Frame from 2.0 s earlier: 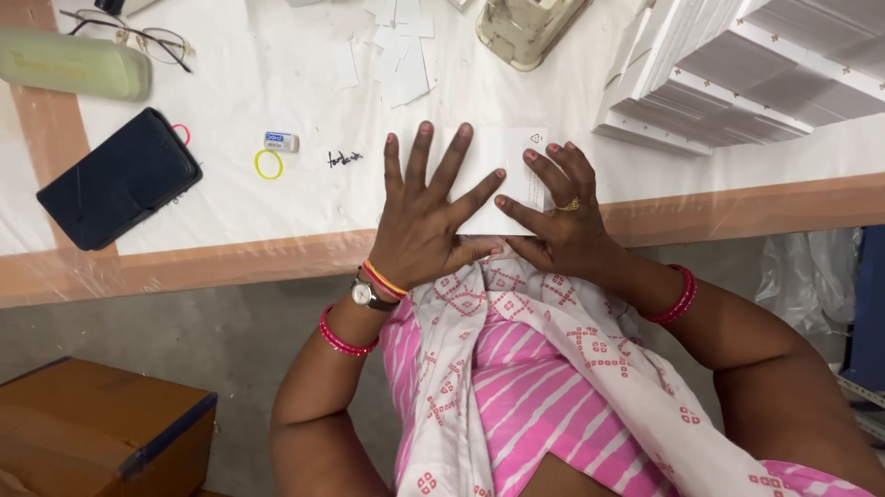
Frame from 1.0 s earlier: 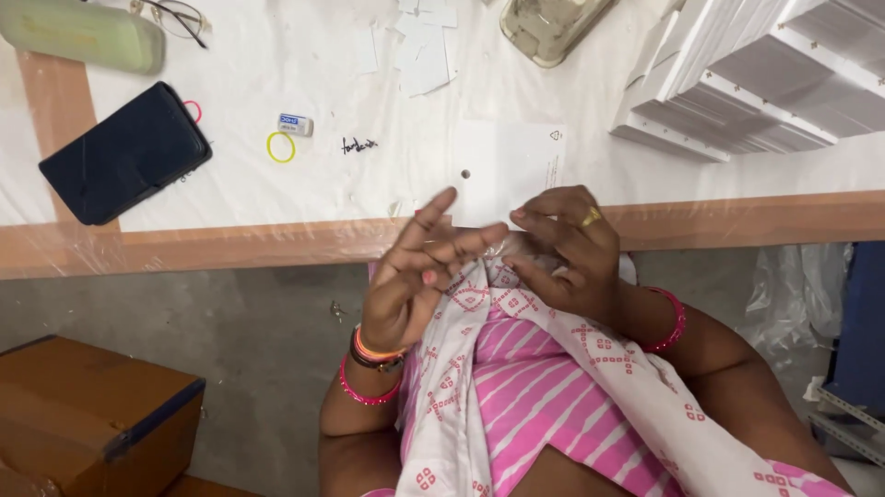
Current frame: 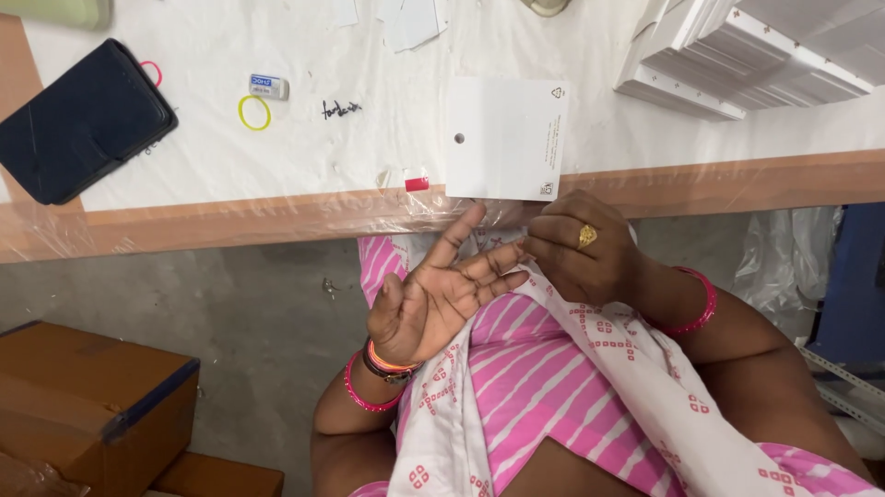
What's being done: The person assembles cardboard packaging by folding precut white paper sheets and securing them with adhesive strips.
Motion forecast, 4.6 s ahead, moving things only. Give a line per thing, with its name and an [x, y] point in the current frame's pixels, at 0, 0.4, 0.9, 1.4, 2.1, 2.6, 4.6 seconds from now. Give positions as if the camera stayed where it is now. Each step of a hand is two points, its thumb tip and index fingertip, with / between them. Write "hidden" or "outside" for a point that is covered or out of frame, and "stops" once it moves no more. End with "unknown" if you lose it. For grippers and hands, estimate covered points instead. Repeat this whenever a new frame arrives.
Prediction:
stack of white hole-punched cards: [506, 138] [506, 138] [506, 138] [502, 126] [512, 169] [517, 202] hidden
left hand: [386, 273]/[480, 209] [406, 275]/[481, 212] [450, 295]/[451, 297] [446, 145]/[430, 100] [457, 212]/[401, 122] [477, 229]/[470, 195] [462, 192]/[452, 151]
right hand: [527, 246]/[527, 242] [550, 239]/[532, 240] [525, 264]/[516, 270] [574, 131]/[554, 91] [614, 237]/[605, 104] [642, 221]/[606, 137] unknown

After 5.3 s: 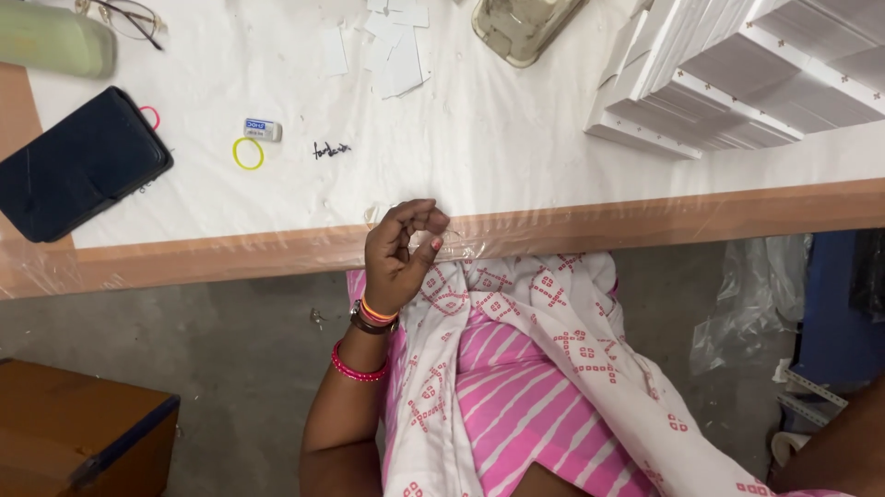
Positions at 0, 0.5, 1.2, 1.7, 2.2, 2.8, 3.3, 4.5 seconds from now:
stack of white dotted cards with slits: hidden hidden [652, 277] [462, 180] [450, 165] [462, 184] [456, 205] [469, 194]
left hand: [439, 238]/[431, 203] [439, 238]/[432, 206] [486, 302]/[467, 226] [433, 206]/[411, 166] [414, 197]/[401, 152] [431, 223]/[426, 184] [420, 221]/[423, 182] [431, 220]/[429, 220]

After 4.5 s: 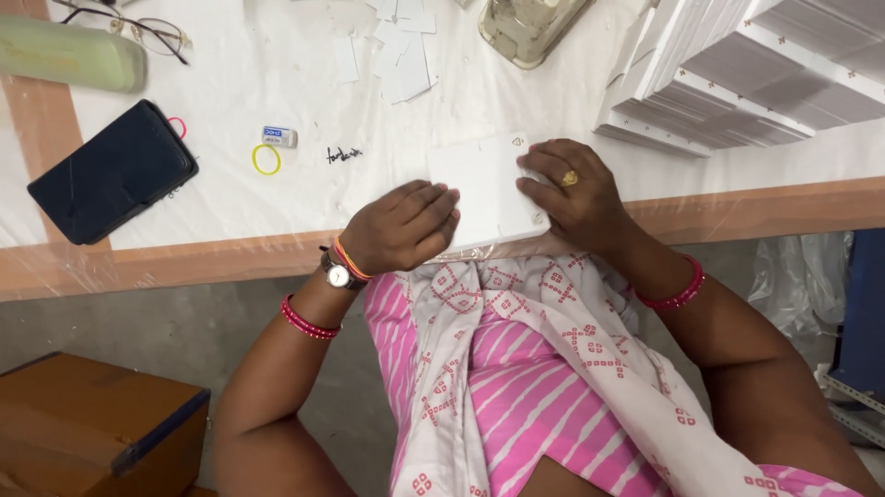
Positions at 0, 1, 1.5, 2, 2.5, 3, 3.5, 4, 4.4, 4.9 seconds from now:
stack of white dotted cards with slits: [487, 191] [469, 197] stops
stack of white dotted cards with slits: hidden hidden outside outside outside [447, 17] [505, 186] [548, 194] [510, 232] [490, 245]
pink rubber band: hidden hidden hidden hidden hidden [436, 3] [507, 193] [546, 197] [516, 240] [507, 250]
pile of white paper strips: [402, 52] [402, 52] [402, 52] [402, 52] [402, 52] [402, 52] [402, 52] [377, 115] [353, 91] [353, 91]
left hand: [449, 216]/[447, 215] [496, 276]/[506, 273] [455, 13]/outside outside [488, 2]/outside [438, 93]/outside [446, 227]/[434, 191] [379, 159]/[375, 145] [457, 223]/[450, 194] [476, 263]/[474, 248]
right hand: [534, 187]/[530, 180] [516, 305]/[551, 283] [565, 220]/[573, 216] [561, 219]/[572, 221] [559, 223]/[569, 224] [571, 229]/[581, 219] [539, 190]/[529, 154] [571, 207]/[566, 170] [529, 251]/[524, 207] [511, 265]/[505, 226]

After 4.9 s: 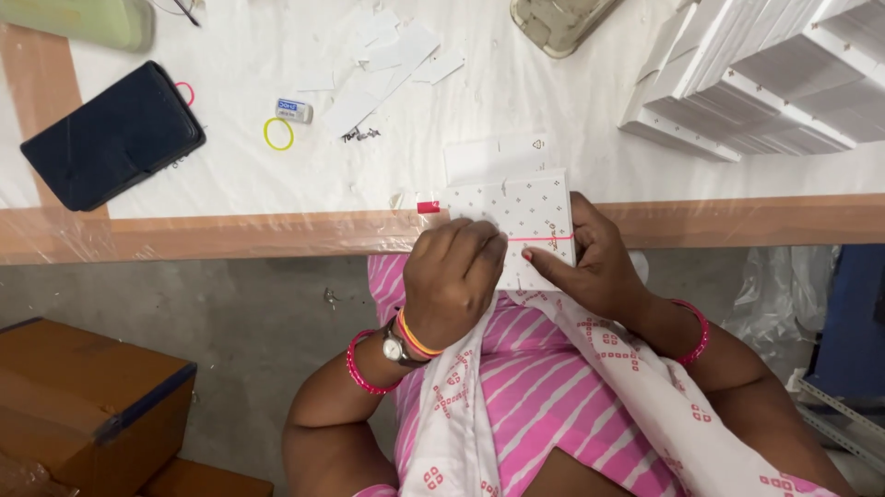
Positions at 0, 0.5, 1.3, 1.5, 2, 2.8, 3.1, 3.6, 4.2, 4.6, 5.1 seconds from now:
stack of white dotted cards with slits: [512, 232] [523, 258] [558, 139] [495, 85] [473, 73] [476, 85] [479, 84] [478, 77] stops
pink rubber band: [528, 239] [526, 253] outside stops
left hand: [500, 250]/[500, 234] [484, 272]/[486, 257] [438, 139]/[414, 68] [428, 110]/[431, 71] [409, 98]/[403, 51] [474, 153]/[438, 85] [475, 154]/[441, 86] [470, 152]/[443, 97] [477, 146]/[458, 91] [473, 147]/[456, 96] [473, 149]/[456, 100]
right hand: [531, 255]/[529, 214] [540, 281]/[530, 228] [556, 164]/[574, 129] [511, 100]/[519, 67] [519, 84]/[518, 31] [502, 113]/[488, 79] [503, 101]/[488, 82] [500, 127]/[494, 75] [513, 133]/[497, 70] stops

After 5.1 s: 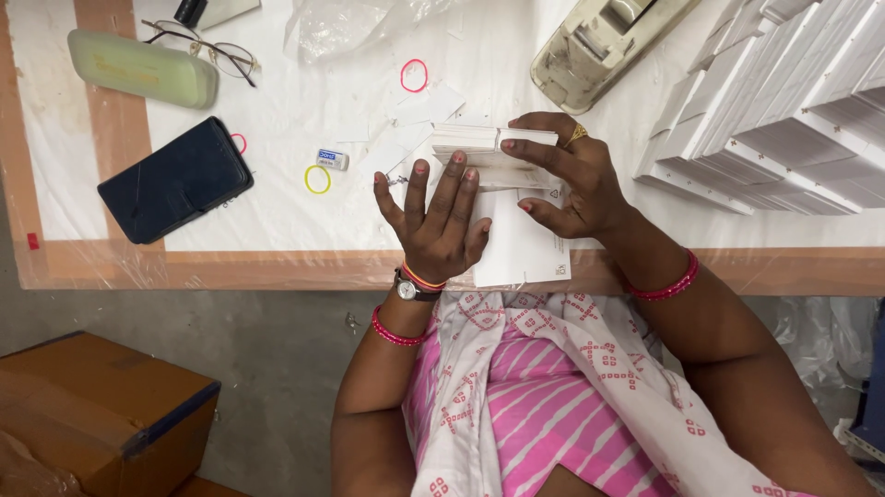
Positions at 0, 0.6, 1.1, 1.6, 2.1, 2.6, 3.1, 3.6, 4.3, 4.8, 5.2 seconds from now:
left hand: [486, 213]/[472, 170] [503, 208]/[474, 155] [500, 208]/[475, 158] [504, 204]/[478, 155] [501, 203]/[478, 155] [496, 208]/[475, 164] [474, 185]/[475, 160] [473, 175]/[474, 138] [476, 179]/[473, 146] stops
right hand: [519, 204]/[507, 144] [517, 209]/[507, 149] [516, 210]/[505, 148] [530, 208]/[507, 151] [535, 150]/[516, 148] [538, 151]/[516, 141] [531, 156]/[518, 141] [529, 168]/[511, 141] [530, 174]/[509, 144] [535, 166]/[508, 143] [532, 147]/[510, 135]

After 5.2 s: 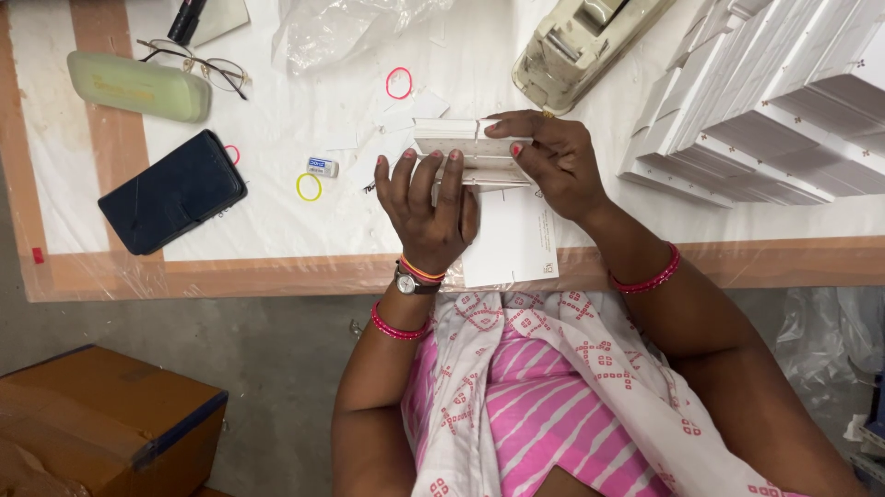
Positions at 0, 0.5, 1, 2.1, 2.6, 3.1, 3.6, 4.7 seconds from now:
right hand: [516, 148]/[494, 137] [514, 150]/[494, 134] [513, 133]/[498, 109] [513, 159]/[495, 136] stops

